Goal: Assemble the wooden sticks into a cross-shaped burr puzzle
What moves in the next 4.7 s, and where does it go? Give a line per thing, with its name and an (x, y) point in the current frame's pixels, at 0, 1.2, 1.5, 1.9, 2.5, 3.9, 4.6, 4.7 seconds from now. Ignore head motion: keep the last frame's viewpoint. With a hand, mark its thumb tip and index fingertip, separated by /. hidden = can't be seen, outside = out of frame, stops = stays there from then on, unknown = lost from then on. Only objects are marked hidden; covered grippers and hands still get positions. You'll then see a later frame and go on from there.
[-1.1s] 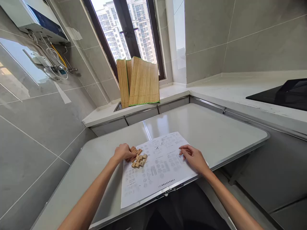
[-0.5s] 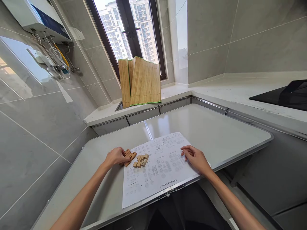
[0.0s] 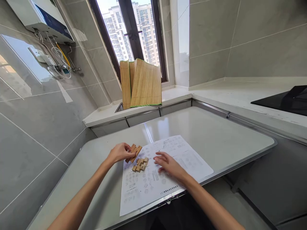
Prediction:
dark wooden slat with slot: (132, 150) (160, 164) (158, 170) (153, 168) (162, 169) (158, 170) stops
dark notched wooden slat: (136, 153) (169, 163) (168, 163) (169, 163) (170, 163) (165, 166) stops
dark wooden slat with C-shaped notch: hidden (162, 172) (163, 173) (162, 172) (163, 175) (157, 180) stops
left hand: (133, 151)/(129, 152) (160, 169)/(159, 170) (156, 172)/(156, 173) (151, 170)/(150, 168) (154, 174)/(153, 172) (152, 173)/(153, 181) stops
right hand: (156, 159)/(156, 154) (166, 157)/(162, 158) (166, 157)/(161, 157) (167, 157)/(163, 159) (168, 156)/(164, 158) (164, 160)/(156, 160) (161, 168)/(159, 156) (162, 167)/(159, 155)

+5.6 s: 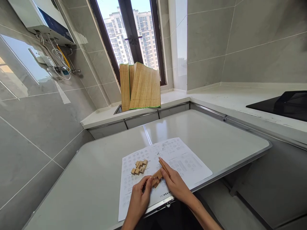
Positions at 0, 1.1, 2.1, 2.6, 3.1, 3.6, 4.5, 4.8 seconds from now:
dark wooden slat with slot: (157, 174) (154, 175) (156, 175) (149, 170) (145, 170) (144, 170) (142, 170) (141, 171)
dark notched wooden slat: (164, 167) (159, 170) (156, 172) (148, 168) (145, 167) (145, 167) (142, 169) (141, 169)
dark wooden slat with C-shaped notch: (156, 182) (156, 182) (157, 183) (156, 180) (158, 178) (162, 168) (158, 162) (153, 166)
left hand: (153, 178)/(157, 182) (151, 176)/(153, 184) (153, 176)/(156, 184) (146, 173)/(148, 181) (145, 173)/(147, 176) (144, 173)/(146, 174) (140, 174)/(145, 176) (139, 174)/(143, 175)
right hand: (161, 169)/(159, 158) (157, 178)/(154, 160) (159, 179)/(151, 165) (158, 180)/(157, 158) (155, 183)/(157, 161) (159, 173)/(166, 155) (165, 163)/(161, 163) (160, 166)/(157, 172)

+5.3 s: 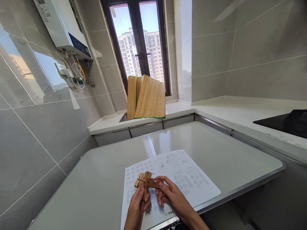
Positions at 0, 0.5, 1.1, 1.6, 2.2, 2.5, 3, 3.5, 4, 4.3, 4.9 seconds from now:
dark wooden slat with slot: (147, 183) (150, 188) (151, 189) (152, 191) (156, 179) (172, 167) (192, 157) (192, 153) (185, 155) stops
dark notched wooden slat: (144, 181) (153, 186) (154, 188) (155, 192) (155, 179) (172, 167) (192, 156) (192, 152) (184, 154) (182, 151) (183, 154)
dark wooden slat with C-shaped notch: (153, 183) (149, 185) (148, 186) (149, 189) (155, 179) (172, 167) (192, 157) (192, 154) (185, 154) (183, 152) (183, 155)
left hand: (142, 186)/(147, 191) (147, 190)/(151, 191) (148, 194)/(152, 201) (149, 196)/(151, 207) (145, 189)/(150, 199) (145, 189)/(150, 198) (149, 189)/(152, 199) (149, 187)/(152, 198) (149, 187)/(151, 198) (151, 186)/(152, 200) (154, 182)/(149, 167)
right hand: (160, 182)/(154, 181) (158, 183)/(155, 187) (157, 185)/(154, 190) (157, 191)/(155, 198) (161, 184)/(160, 190) (175, 169)/(176, 174) (193, 158)/(195, 158) (194, 153)/(194, 154) (185, 153)/(189, 159) (183, 150)/(189, 157) (174, 169)/(174, 171)

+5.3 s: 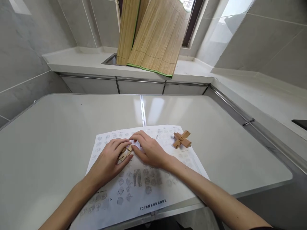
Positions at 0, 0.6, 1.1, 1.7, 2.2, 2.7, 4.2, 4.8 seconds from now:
light notched wooden stick: (130, 149) (146, 138) (145, 142) (148, 130) (148, 132) (150, 130) (152, 129) (152, 132)
light notched wooden stick: (122, 155) (135, 142) (129, 143) (128, 137) (129, 135) (135, 134) (139, 137) (138, 138)
left hand: (131, 156)/(133, 144) (142, 141)/(144, 137) (133, 155)/(136, 134) (132, 137)/(133, 131) (127, 128)/(137, 128) (133, 131)/(139, 128) (137, 139)/(144, 130) (140, 138)/(146, 134)
right hand: (133, 146)/(128, 142) (144, 140)/(141, 135) (142, 144)/(138, 139) (149, 129)/(149, 134) (149, 128)/(150, 131) (150, 129)/(148, 132) (154, 126)/(151, 131) (153, 127)/(150, 132)

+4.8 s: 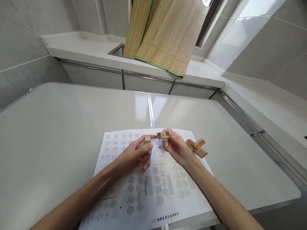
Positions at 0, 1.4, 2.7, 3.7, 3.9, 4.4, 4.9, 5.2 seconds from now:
light notched wooden stick: (163, 135) (160, 137) (153, 146) (133, 132) (135, 133) (136, 133) (142, 136) (146, 139)
light notched wooden stick: (148, 141) (151, 148) (153, 152) (134, 134) (136, 134) (136, 134) (143, 138) (149, 142)
light notched wooden stick: (144, 145) (144, 145) (144, 145) (144, 145) (144, 149) (154, 142) (156, 138) (156, 141)
left hand: (154, 144)/(156, 137) (163, 162)/(160, 138) (165, 167)/(156, 146) (145, 132)/(137, 132) (149, 134)/(139, 133) (149, 135)/(139, 133) (156, 145)/(145, 134) (161, 152)/(150, 136)
right hand: (169, 131)/(163, 136) (167, 136)/(158, 137) (157, 148)/(158, 146) (148, 162)/(142, 147) (147, 161)/(140, 148) (154, 143)/(154, 138) (157, 143)/(156, 132) (156, 145)/(156, 137)

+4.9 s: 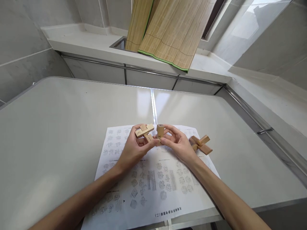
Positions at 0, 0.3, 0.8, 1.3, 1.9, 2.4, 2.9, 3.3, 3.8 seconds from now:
light notched wooden stick: (144, 131) (148, 134) (148, 135) (148, 134) (150, 137) (151, 140) (152, 141) (155, 142) (185, 124)
light notched wooden stick: (146, 133) (152, 137) (152, 139) (151, 137) (154, 141) (155, 143) (156, 144) (157, 141) (183, 124)
light notched wooden stick: (160, 133) (159, 136) (157, 136) (159, 135) (159, 139) (160, 142) (158, 141) (159, 143) (186, 124)
left hand: (160, 141)/(148, 129) (164, 147)/(153, 131) (165, 150)/(155, 133) (163, 145)/(154, 132) (164, 150)/(156, 135) (165, 152)/(158, 134) (167, 154)/(160, 135) (164, 151)/(160, 130) (160, 142)/(153, 132)
right hand: (161, 138)/(159, 127) (159, 140)/(159, 132) (158, 140)/(156, 134) (159, 140)/(159, 133) (160, 142)/(157, 138) (159, 145)/(155, 143) (161, 139)/(159, 139) (161, 136)/(168, 153) (181, 123)/(181, 127)

